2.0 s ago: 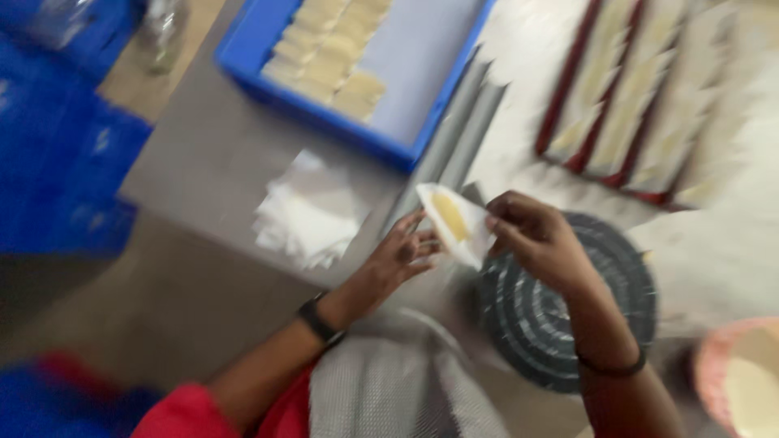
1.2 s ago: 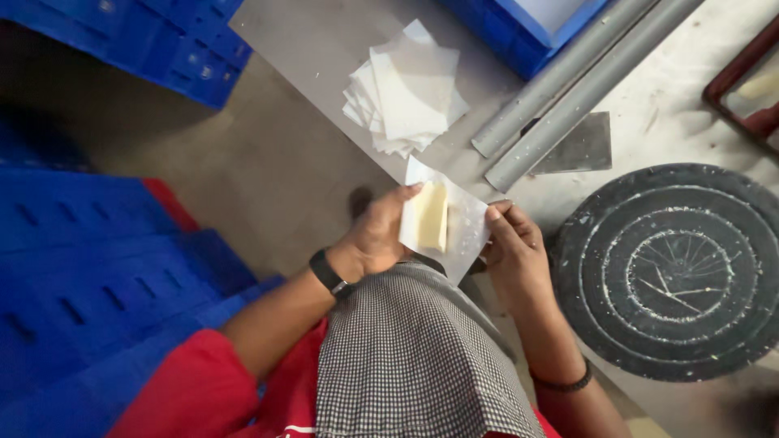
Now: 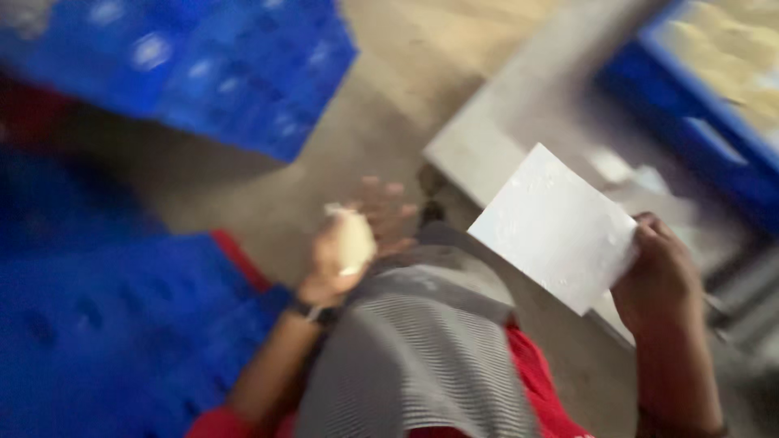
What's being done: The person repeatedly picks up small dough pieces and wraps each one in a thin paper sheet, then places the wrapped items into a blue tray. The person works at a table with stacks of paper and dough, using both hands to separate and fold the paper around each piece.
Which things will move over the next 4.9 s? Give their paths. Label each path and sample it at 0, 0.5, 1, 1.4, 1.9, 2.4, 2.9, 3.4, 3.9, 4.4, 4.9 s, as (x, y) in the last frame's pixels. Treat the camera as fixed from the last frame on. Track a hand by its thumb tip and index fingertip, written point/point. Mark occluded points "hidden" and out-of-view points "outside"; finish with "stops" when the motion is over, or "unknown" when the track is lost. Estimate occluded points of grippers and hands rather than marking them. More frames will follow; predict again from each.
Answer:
curved cream dough piece: (353, 241) (425, 57) outside outside outside outside outside outside outside outside outside
thin white paper sheet: (554, 227) (638, 201) (641, 197) (641, 197) hidden hidden hidden hidden hidden hidden hidden
left hand: (338, 210)/(373, 179) (387, 14)/(462, 40) outside outside outside outside outside outside outside outside outside
right hand: (641, 233)/(633, 237) (660, 185)/(667, 180) outside outside outside outside outside outside outside outside outside

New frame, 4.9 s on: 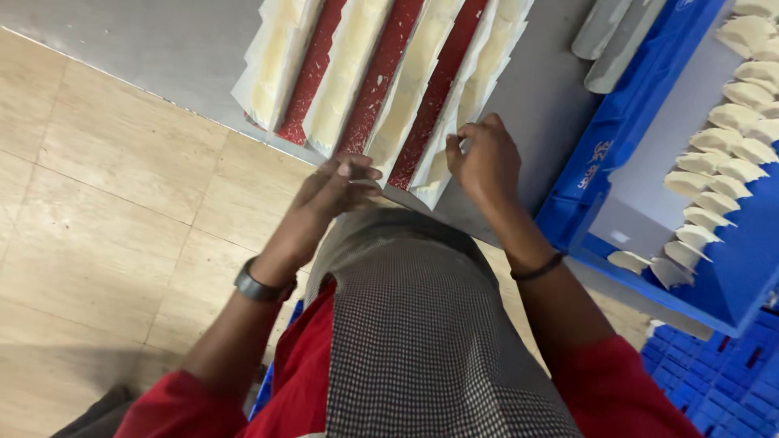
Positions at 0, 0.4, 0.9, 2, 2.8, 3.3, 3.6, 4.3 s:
curved cream dough piece: (436, 168) (488, 169) (540, 216) (459, 168) (650, 230) (620, 244) hidden hidden
thin white paper sheet: (438, 170) (483, 175) (545, 214) (521, 168) (512, 157) stops
left hand: (343, 168)/(367, 167) (481, 151)/(458, 133) (544, 185)/(549, 176) (416, 113)/(493, 117) (502, 143)/(527, 157) (442, 150)/(467, 162) (396, 142)/(426, 146) (342, 145)/(370, 148)
right hand: (448, 138)/(458, 139) (490, 203)/(505, 200) (587, 202)/(570, 206) (568, 207)/(583, 202) (654, 227)/(657, 223) (635, 242)/(638, 235) (616, 180)/(614, 184) (516, 35)/(527, 46)

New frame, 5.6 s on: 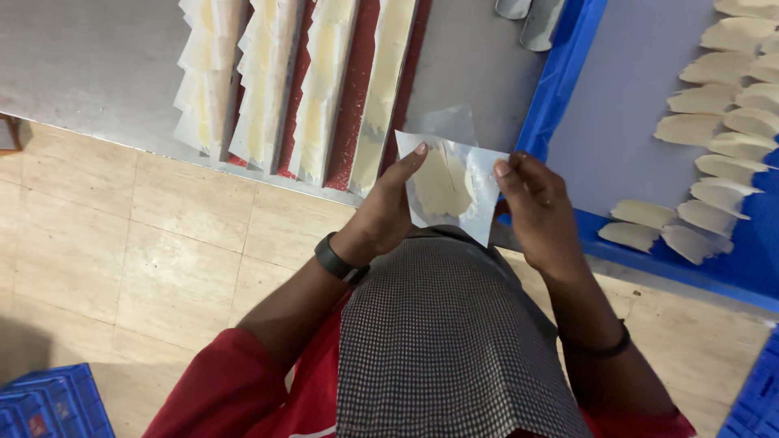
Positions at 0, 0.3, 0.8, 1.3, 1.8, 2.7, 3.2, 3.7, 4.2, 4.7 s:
curved cream dough piece: (443, 183) (431, 183) (445, 164) (403, 160) (450, 156) (390, 155) (211, 135) hidden hidden hidden
thin white paper sheet: (453, 186) (447, 186) (463, 165) (489, 161) (496, 144) (486, 133) (443, 144) (451, 143) stops
curved cream dough piece: hidden hidden hidden hidden hidden hidden hidden hidden (339, 18) outside
thin white paper sheet: hidden hidden hidden hidden hidden hidden hidden hidden (339, 18) outside
left hand: (422, 147)/(461, 154) (403, 147)/(446, 154) (403, 155)/(409, 133) (414, 153)/(428, 138) (481, 176)/(478, 138) (402, 149)/(413, 130) (168, 126)/(207, 101) outside (342, 23)/(331, 20) outside
right hand: (500, 166)/(490, 179) (487, 165)/(485, 180) (520, 156)/(504, 142) (567, 149)/(537, 135) (500, 160)/(491, 159) (541, 137)/(543, 126) (468, 138)/(486, 106) (459, 159)/(475, 131) (486, 194)/(494, 172) (498, 204)/(498, 183)

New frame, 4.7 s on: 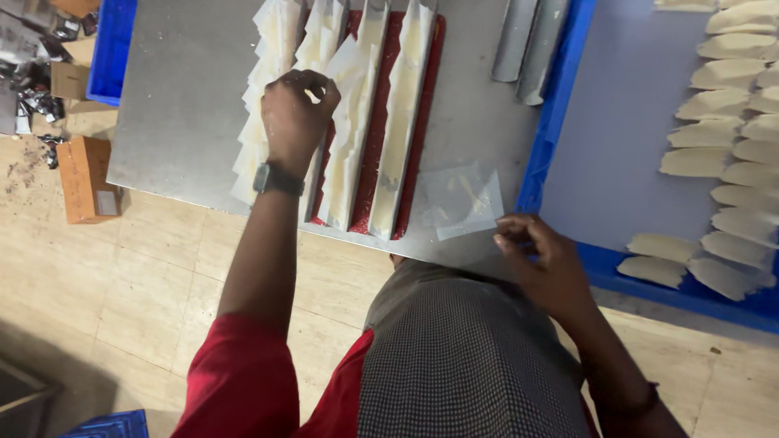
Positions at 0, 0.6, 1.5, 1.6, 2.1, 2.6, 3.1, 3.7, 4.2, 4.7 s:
curved cream dough piece: (346, 75) (455, 180) (437, 210) (440, 216) (449, 196) (397, 197) (413, 203) (558, 220) (661, 225) hidden
thin white paper sheet: (346, 73) (453, 178) (450, 210) (457, 216) (488, 200) (510, 195) (468, 206) (459, 189) stops
left hand: (330, 84)/(328, 86) (430, 188)/(427, 151) (435, 189)/(456, 189) (435, 196)/(455, 185) (426, 193)/(413, 158) (392, 180)/(419, 159) (387, 175)/(430, 177) (482, 188)/(514, 187) (430, 208)/(456, 210) (374, 199)/(405, 196)
right hand: (501, 241)/(501, 223) (491, 170)/(489, 167) (475, 204)/(470, 207) (489, 203)/(481, 206) (515, 191)/(497, 182) (566, 199)/(559, 210) (481, 219)/(494, 202) (574, 218)/(575, 210) (682, 223)/(682, 217) (604, 177)/(607, 165)

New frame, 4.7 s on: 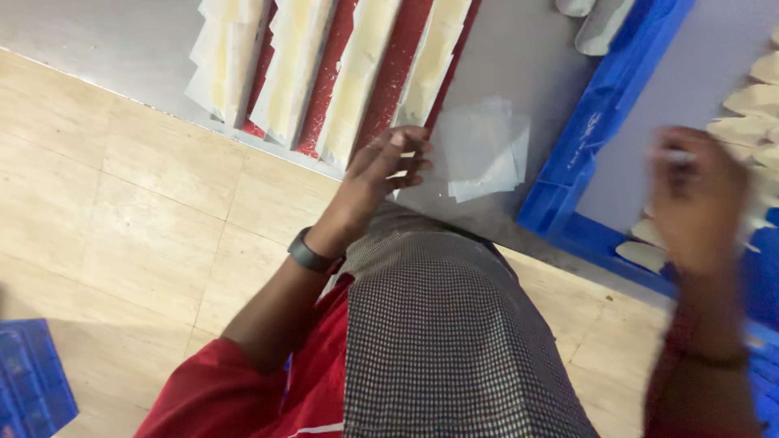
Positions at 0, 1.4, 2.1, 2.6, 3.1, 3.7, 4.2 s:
curved cream dough piece: hidden (489, 185) (500, 172) (451, 168) (415, 152) (592, 169) (667, 181)
thin white paper sheet: hidden (483, 184) (539, 180) (562, 202) (492, 157) stops
left hand: (395, 135)/(424, 135) (489, 149)/(492, 130) (466, 146)/(456, 108) (472, 156)/(479, 110) (377, 100)/(440, 113) (469, 135)/(493, 137) (465, 154)/(481, 162)
right hand: (648, 155)/(654, 142) (510, 201)/(524, 186) (590, 175)/(573, 178) (633, 214)/(612, 215) (544, 137)/(568, 119) (613, 175)/(631, 163) (691, 181)/(698, 181)

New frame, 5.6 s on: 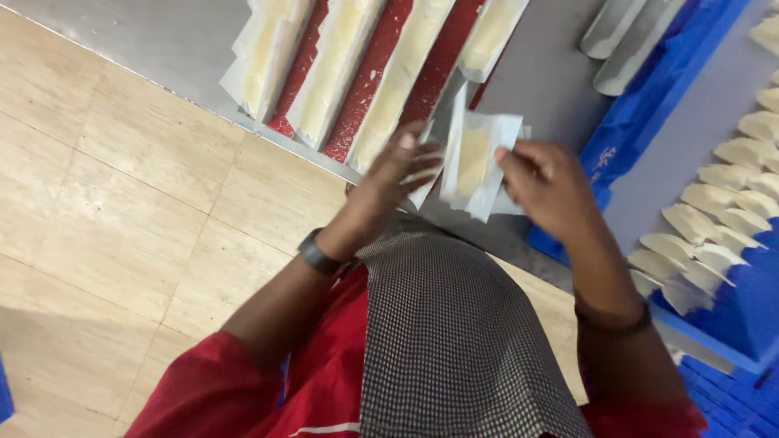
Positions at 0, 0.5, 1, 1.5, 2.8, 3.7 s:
curved cream dough piece: (470, 162) (485, 189) (525, 189) (453, 179) (499, 173) (522, 189)
thin white paper sheet: (478, 159) (548, 210) (607, 231) (592, 222) (619, 181) (619, 181)
left hand: (408, 134)/(426, 123) (498, 224)/(477, 156) (541, 205)/(531, 132) (470, 163)/(492, 140) (462, 130)/(508, 138) (491, 143)/(517, 148)
right hand: (500, 156)/(508, 183) (550, 200)/(531, 206) (562, 221)/(553, 203) (622, 246)/(623, 225) (501, 215)/(489, 226) (527, 191)/(552, 178)

